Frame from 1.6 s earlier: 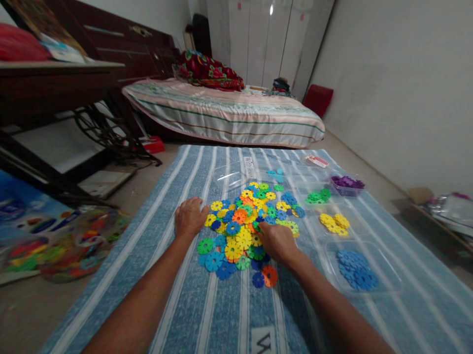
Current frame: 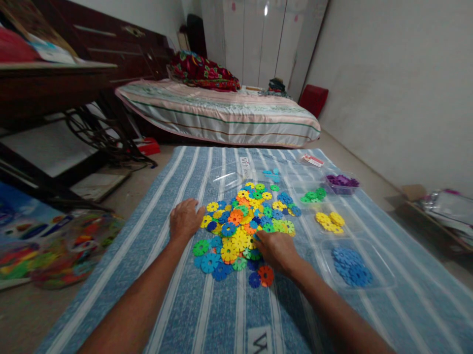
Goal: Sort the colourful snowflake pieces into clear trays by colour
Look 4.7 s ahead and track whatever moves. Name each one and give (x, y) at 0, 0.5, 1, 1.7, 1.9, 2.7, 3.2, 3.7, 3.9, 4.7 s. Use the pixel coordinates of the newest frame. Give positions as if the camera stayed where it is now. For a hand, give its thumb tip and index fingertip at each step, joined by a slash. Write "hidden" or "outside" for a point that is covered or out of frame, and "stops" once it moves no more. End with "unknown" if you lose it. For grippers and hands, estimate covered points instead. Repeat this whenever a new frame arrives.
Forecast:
light blue snowflake piece: (256, 237) (258, 242) (260, 242) (261, 247) (262, 245) (260, 245) hidden hidden hidden hidden
left hand: (202, 207)/(199, 204) (202, 207)/(200, 205) (203, 207)/(200, 204) (202, 207)/(200, 204) (203, 207)/(199, 204) (202, 210)/(199, 206) (202, 212)/(198, 207) (202, 214)/(200, 211) (201, 217)/(199, 210) (165, 208)/(160, 205)
right hand: (257, 241)/(259, 243) (259, 242)/(260, 247) (263, 244)/(262, 249) (264, 250)/(263, 256) stops

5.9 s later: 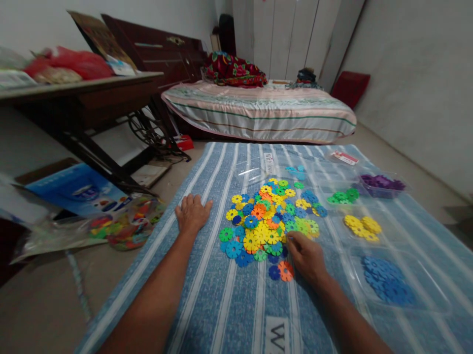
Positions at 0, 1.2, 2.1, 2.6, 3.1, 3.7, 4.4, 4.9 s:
yellow snowflake piece: (251, 245) (366, 217) hidden hidden hidden hidden hidden hidden
yellow snowflake piece: hidden (248, 248) (249, 249) (324, 228) hidden hidden hidden hidden
yellow snowflake piece: hidden hidden hidden (273, 234) (273, 234) (267, 228) (313, 228) hidden
right hand: (289, 241)/(285, 240) (359, 218)/(357, 216) (251, 259)/(247, 252) (327, 233)/(325, 234) unknown

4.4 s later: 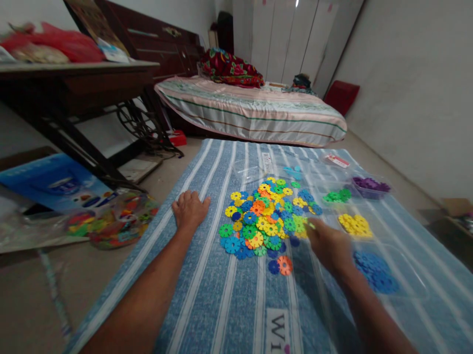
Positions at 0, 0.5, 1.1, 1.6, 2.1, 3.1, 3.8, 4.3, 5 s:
yellow snowflake piece: (271, 229) (271, 230) (303, 226) hidden hidden hidden hidden hidden hidden
light blue snowflake piece: (232, 245) (232, 245) (232, 245) (232, 245) (232, 245) (232, 245) (231, 244) (290, 169) hidden
light blue snowflake piece: hidden hidden hidden hidden hidden hidden hidden (234, 256) (229, 247)
right hand: (309, 226)/(309, 221) (273, 237)/(274, 234) (307, 228)/(307, 236) (293, 239)/(292, 232) (278, 244)/(278, 239) (268, 219)/(267, 221) (235, 251)/(237, 250) (286, 172)/(292, 169) (231, 264)/(235, 253)

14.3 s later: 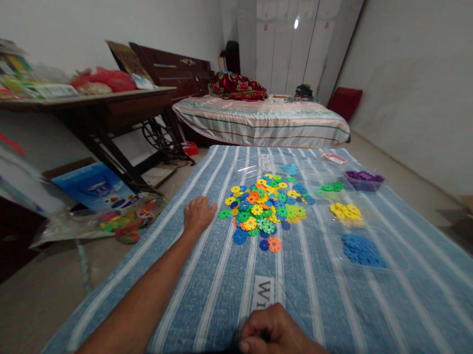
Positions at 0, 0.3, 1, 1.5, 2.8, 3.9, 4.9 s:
right hand: (239, 352)/outside (237, 349)/outside (235, 345)/(241, 353) (235, 341)/(240, 351) (237, 342)/(239, 349) (235, 342)/(241, 353) unknown

